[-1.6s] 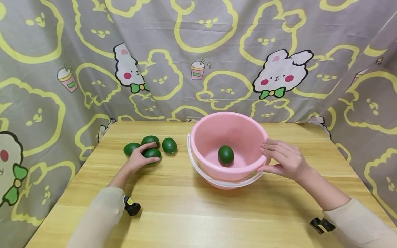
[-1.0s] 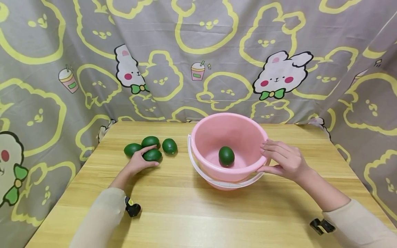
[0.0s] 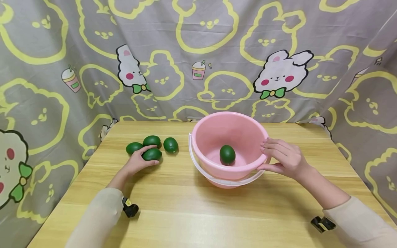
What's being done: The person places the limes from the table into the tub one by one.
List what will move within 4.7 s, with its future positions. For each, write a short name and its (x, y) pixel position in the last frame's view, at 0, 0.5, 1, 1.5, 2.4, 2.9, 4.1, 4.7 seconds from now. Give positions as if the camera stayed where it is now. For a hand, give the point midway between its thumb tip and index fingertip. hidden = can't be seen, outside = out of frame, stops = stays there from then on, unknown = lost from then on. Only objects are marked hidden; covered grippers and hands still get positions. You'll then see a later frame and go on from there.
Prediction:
green lime: (152, 155) (153, 151) (154, 147) (153, 143) (163, 135) (175, 129) (207, 135) (236, 152)
left hand: (156, 154) (158, 150) (160, 146) (160, 142) (172, 135) (185, 130) (216, 137) (208, 126)

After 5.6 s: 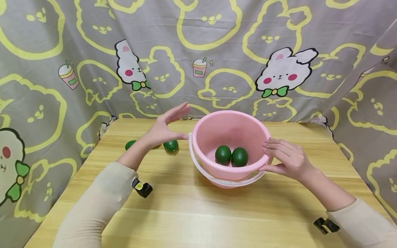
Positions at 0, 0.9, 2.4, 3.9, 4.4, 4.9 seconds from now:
left hand: (188, 120) (184, 122) (173, 129) (174, 135) stops

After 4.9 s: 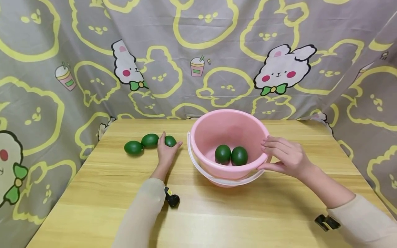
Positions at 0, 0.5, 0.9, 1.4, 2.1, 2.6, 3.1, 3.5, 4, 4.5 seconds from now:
left hand: (172, 137) (174, 139) (177, 141) (177, 144) (174, 146) (176, 145) (178, 145) (178, 143) (177, 140) (180, 138)

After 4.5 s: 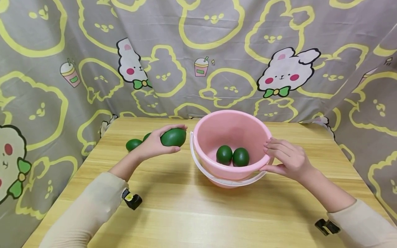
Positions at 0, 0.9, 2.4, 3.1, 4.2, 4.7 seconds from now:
green lime: (173, 138) (184, 126) (214, 133) hidden (214, 160) (214, 160)
left hand: (183, 137) (194, 126) (226, 134) (219, 125) (199, 126) (187, 125)

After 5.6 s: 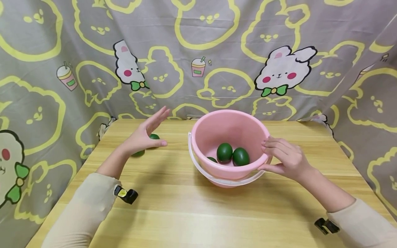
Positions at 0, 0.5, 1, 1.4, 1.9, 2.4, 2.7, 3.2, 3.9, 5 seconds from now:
left hand: (166, 125) (156, 125) (148, 126) (147, 128) unknown

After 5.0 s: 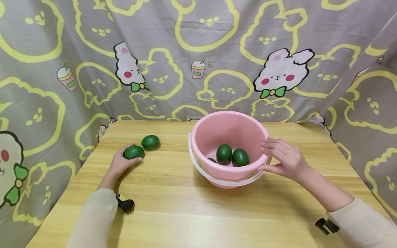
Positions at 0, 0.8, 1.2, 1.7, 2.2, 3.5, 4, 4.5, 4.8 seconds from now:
green lime: (134, 153) (136, 155) (139, 157) (148, 158) (155, 157) (166, 147) (173, 140) (186, 131) (197, 128)
left hand: (136, 151) (138, 153) (143, 156) (153, 157) (161, 155) (173, 147) (181, 140) (193, 131) (205, 127)

